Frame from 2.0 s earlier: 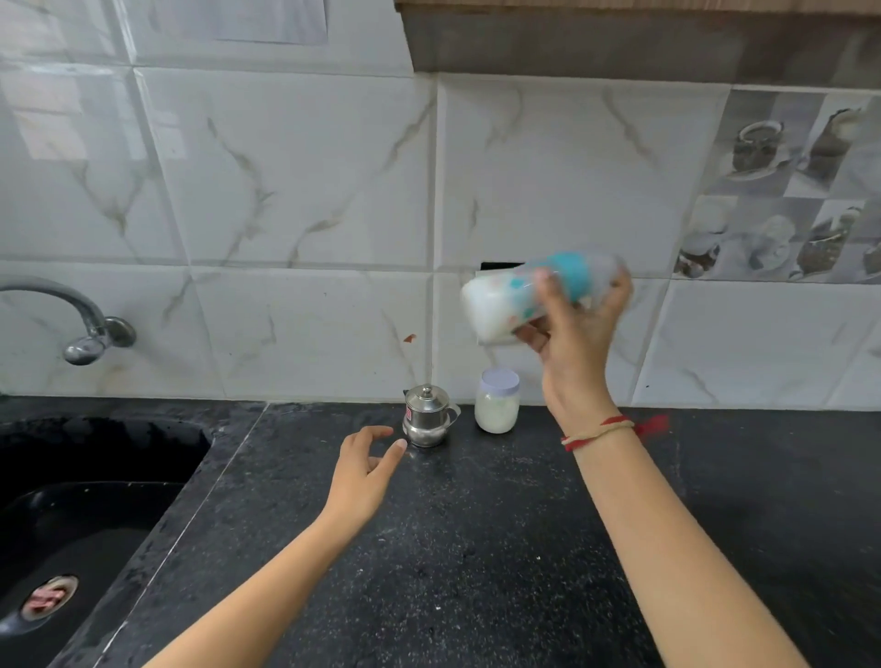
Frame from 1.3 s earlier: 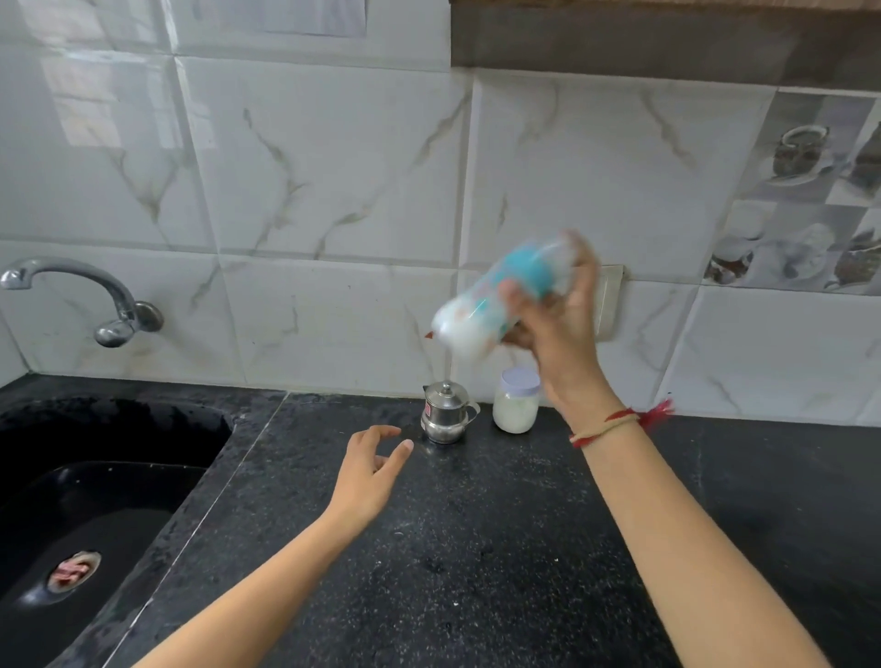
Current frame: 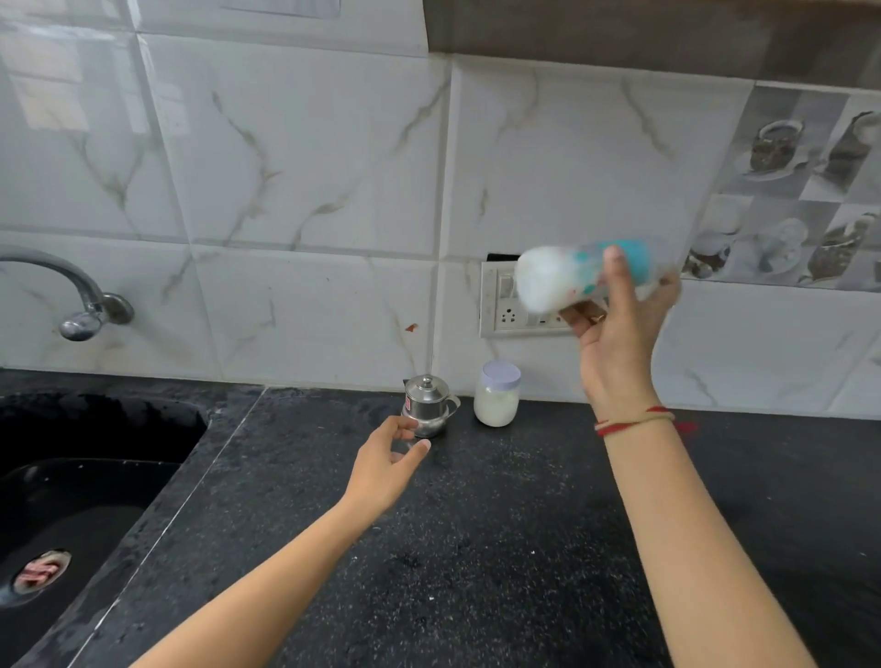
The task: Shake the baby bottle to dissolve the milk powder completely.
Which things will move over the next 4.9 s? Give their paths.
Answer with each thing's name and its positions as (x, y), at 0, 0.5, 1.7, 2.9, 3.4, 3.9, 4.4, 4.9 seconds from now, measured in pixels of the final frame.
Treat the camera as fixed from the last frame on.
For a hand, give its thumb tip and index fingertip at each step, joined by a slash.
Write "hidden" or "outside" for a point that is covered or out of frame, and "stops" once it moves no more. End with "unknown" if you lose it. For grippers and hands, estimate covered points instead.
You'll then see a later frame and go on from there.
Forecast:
baby bottle with blue collar: (592, 271) (604, 262) (523, 322) (508, 329) (500, 329) (510, 303) (539, 289) (531, 295)
left hand: (424, 439)/(417, 426) (407, 445)/(399, 428) (419, 442)/(406, 416) (416, 443)/(407, 421) (426, 437)/(416, 414) (414, 446)/(404, 423) (424, 441)/(415, 418) (417, 433)/(408, 413)
right hand: (580, 262)/(623, 252) (593, 252)/(647, 242) (531, 294)/(577, 257) (514, 302)/(555, 261) (510, 301)/(549, 266) (514, 280)/(554, 249) (535, 274)/(580, 255) (533, 275)/(574, 247)

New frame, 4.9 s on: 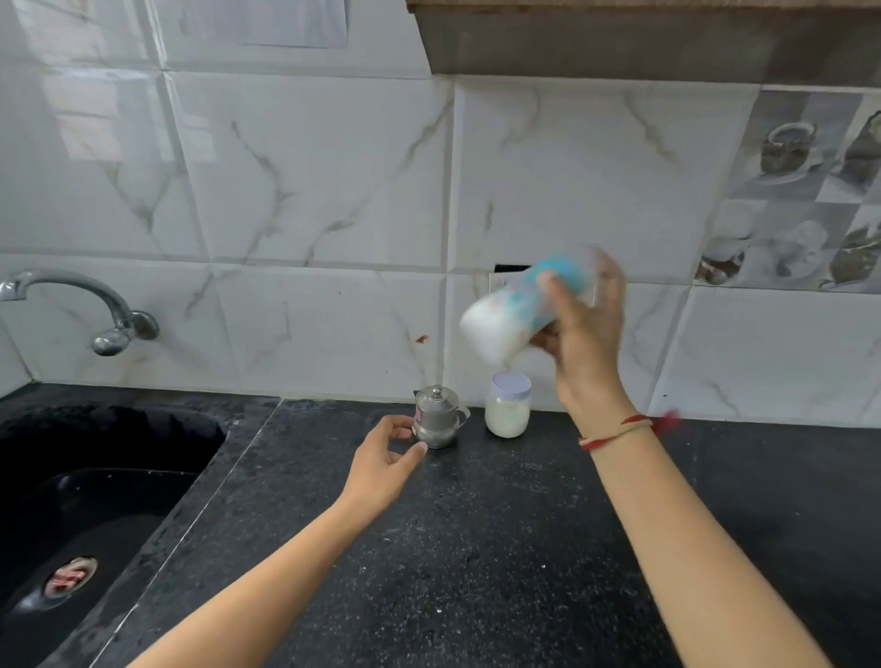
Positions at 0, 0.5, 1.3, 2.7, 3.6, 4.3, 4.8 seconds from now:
baby bottle with blue collar: (530, 304) (577, 304) (524, 372) (484, 374) (498, 355) (491, 356) (506, 355)
left hand: (423, 442)/(414, 423) (438, 435)/(430, 416) (418, 439)/(431, 417) (433, 397)/(506, 463) (424, 441)/(447, 453) (404, 447)/(421, 451) (405, 444)/(418, 450)
right hand: (530, 284)/(572, 257) (569, 291)/(620, 267) (533, 340)/(573, 302) (482, 379)/(519, 297) (505, 324)/(553, 262) (505, 321)/(550, 268) (514, 323)/(559, 278)

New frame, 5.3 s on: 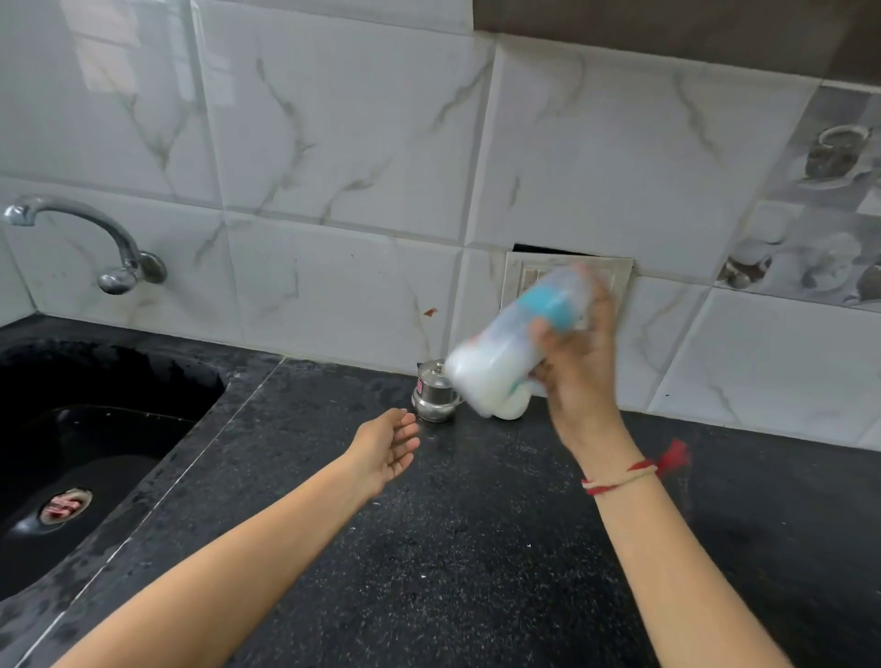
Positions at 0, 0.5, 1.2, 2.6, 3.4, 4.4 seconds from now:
baby bottle with blue collar: (520, 339) (503, 353) (505, 348) (587, 310) (553, 329) (480, 385)
left hand: (404, 414)/(416, 421) (397, 385)/(420, 398) (474, 384)/(482, 387) (418, 390)/(430, 394) (414, 393)/(426, 393) (475, 415)/(477, 401)
right hand: (522, 319)/(563, 271) (504, 337)/(540, 292) (500, 339)/(547, 270) (584, 296)/(634, 275) (558, 306)/(606, 277) (505, 348)/(522, 317)

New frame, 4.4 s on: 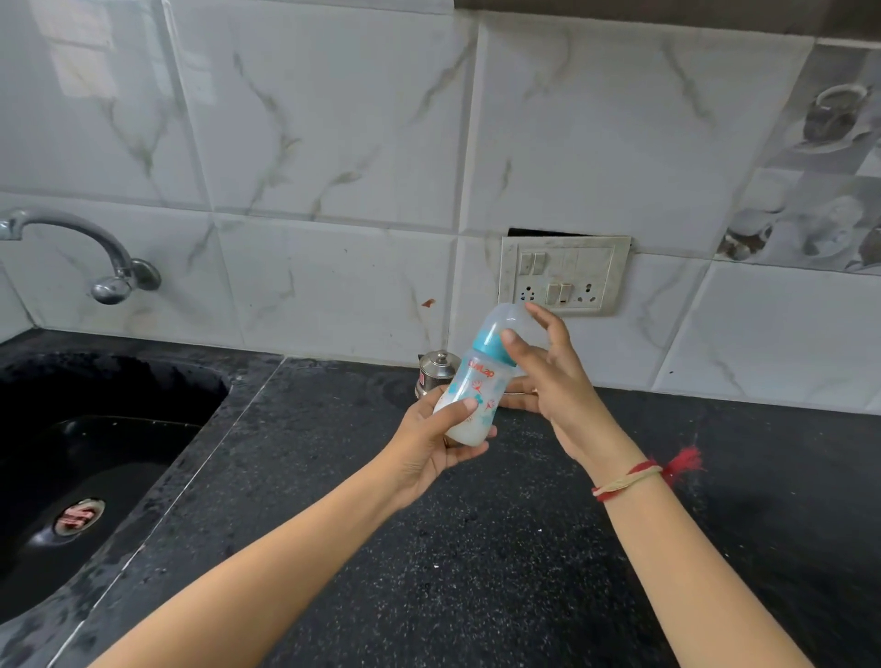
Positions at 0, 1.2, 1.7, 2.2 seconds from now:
baby bottle with blue collar: (482, 375) (500, 418) (493, 405) (491, 408)
left hand: (478, 405)/(479, 390) (427, 441)/(422, 432) (414, 426)/(410, 422) (413, 429)/(410, 427)
right hand: (505, 336)/(520, 303) (488, 433)/(497, 400) (481, 416)/(495, 390) (479, 423)/(493, 393)

